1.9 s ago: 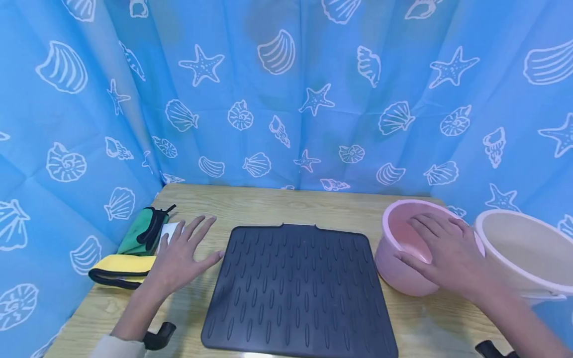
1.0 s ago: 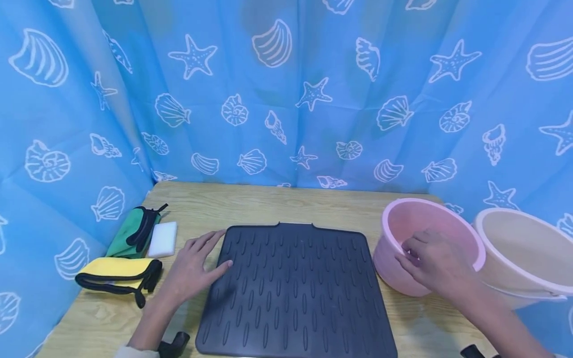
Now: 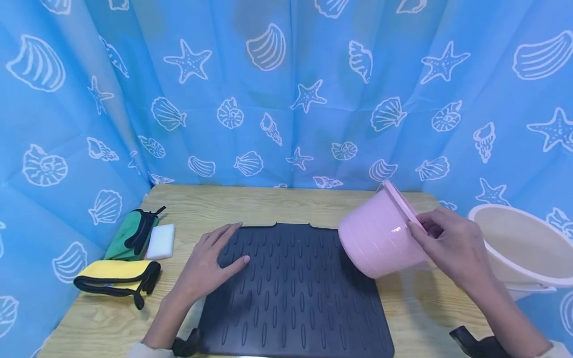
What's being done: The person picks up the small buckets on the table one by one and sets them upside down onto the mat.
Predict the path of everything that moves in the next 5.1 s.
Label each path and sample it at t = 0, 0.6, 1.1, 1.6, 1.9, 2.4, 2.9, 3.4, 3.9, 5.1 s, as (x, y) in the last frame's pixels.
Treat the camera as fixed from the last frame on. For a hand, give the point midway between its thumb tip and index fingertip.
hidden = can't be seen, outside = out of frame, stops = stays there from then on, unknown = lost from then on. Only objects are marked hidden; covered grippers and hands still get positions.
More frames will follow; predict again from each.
small pink bucket: (385, 232) (370, 225) (357, 225) (346, 225) (343, 223) (323, 223) (292, 226) (265, 228) (238, 228) (184, 228)
left hand: (252, 237) (274, 229) (300, 223) (313, 220) (312, 216) (296, 217) (263, 221) (236, 223) (211, 222) (162, 213)
right hand: (412, 224) (405, 216) (397, 214) (389, 215) (385, 216) (370, 224) (362, 257) (362, 288) (364, 309) (361, 318)

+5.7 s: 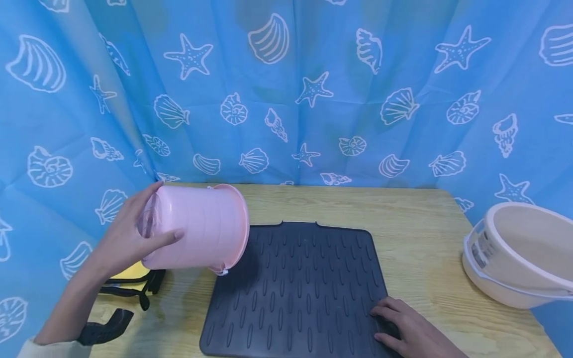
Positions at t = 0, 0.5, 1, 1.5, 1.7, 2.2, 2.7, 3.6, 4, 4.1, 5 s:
small pink bucket: (196, 227) (216, 233) (230, 234) (240, 235) (244, 235) (248, 235) stops
left hand: (180, 205) (208, 205) (225, 202) (245, 202) (253, 200) (266, 200) (271, 201) (279, 203) (284, 217) (286, 221) (320, 279)

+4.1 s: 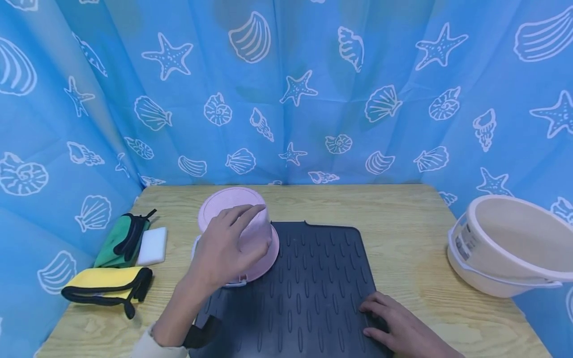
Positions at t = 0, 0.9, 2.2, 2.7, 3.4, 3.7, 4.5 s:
left hand: (271, 222) (307, 278) (308, 314) stops
right hand: (359, 317) (360, 316) (371, 291) (413, 249) (450, 234) (469, 227) (487, 244)

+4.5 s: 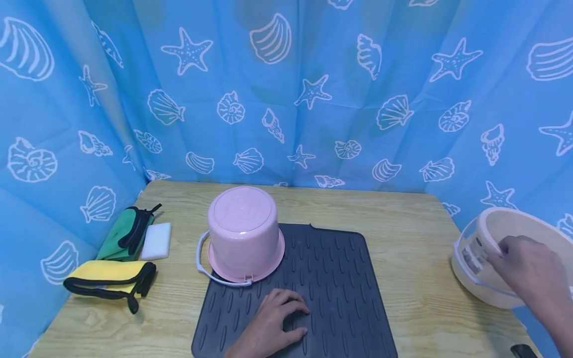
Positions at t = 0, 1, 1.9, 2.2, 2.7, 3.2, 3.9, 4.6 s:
small beige bucket: (514, 258) (484, 243) (469, 234) (462, 233) (447, 229) (434, 227) (419, 224) (408, 221)
right hand: (495, 255) (496, 242) (480, 235) (475, 234) (462, 231) (452, 228) (441, 227) (434, 225)

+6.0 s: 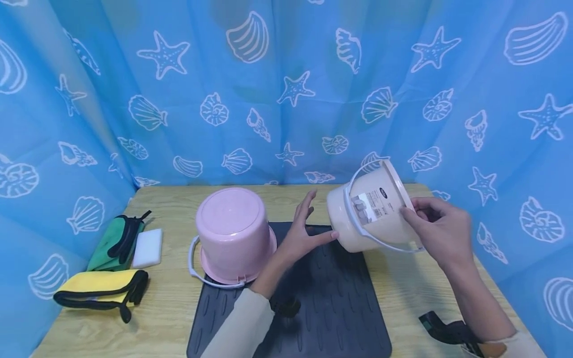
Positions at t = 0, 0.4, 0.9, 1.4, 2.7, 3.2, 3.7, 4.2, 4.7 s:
small beige bucket: (372, 208) (365, 207) (365, 208) (361, 209) (332, 205) (327, 212) (326, 215) (324, 218) (323, 221)
left hand: (328, 207) (326, 199) (330, 201) (331, 198) (316, 185) (319, 189) (321, 191) (324, 191) (329, 196)
right hand: (404, 205) (402, 204) (403, 203) (406, 201) (365, 286) (357, 310) (350, 320) stops

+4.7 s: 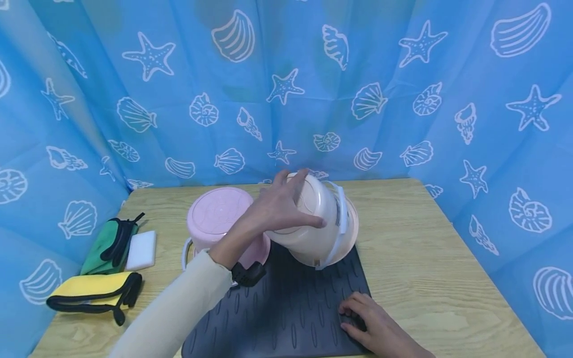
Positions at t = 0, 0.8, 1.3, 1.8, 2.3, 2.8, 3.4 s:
small beige bucket: (313, 219) (313, 223) (313, 226) (315, 228) (318, 229) stops
left hand: (319, 193) (322, 193) (325, 196) (334, 199) (341, 202) (345, 203) (347, 203)

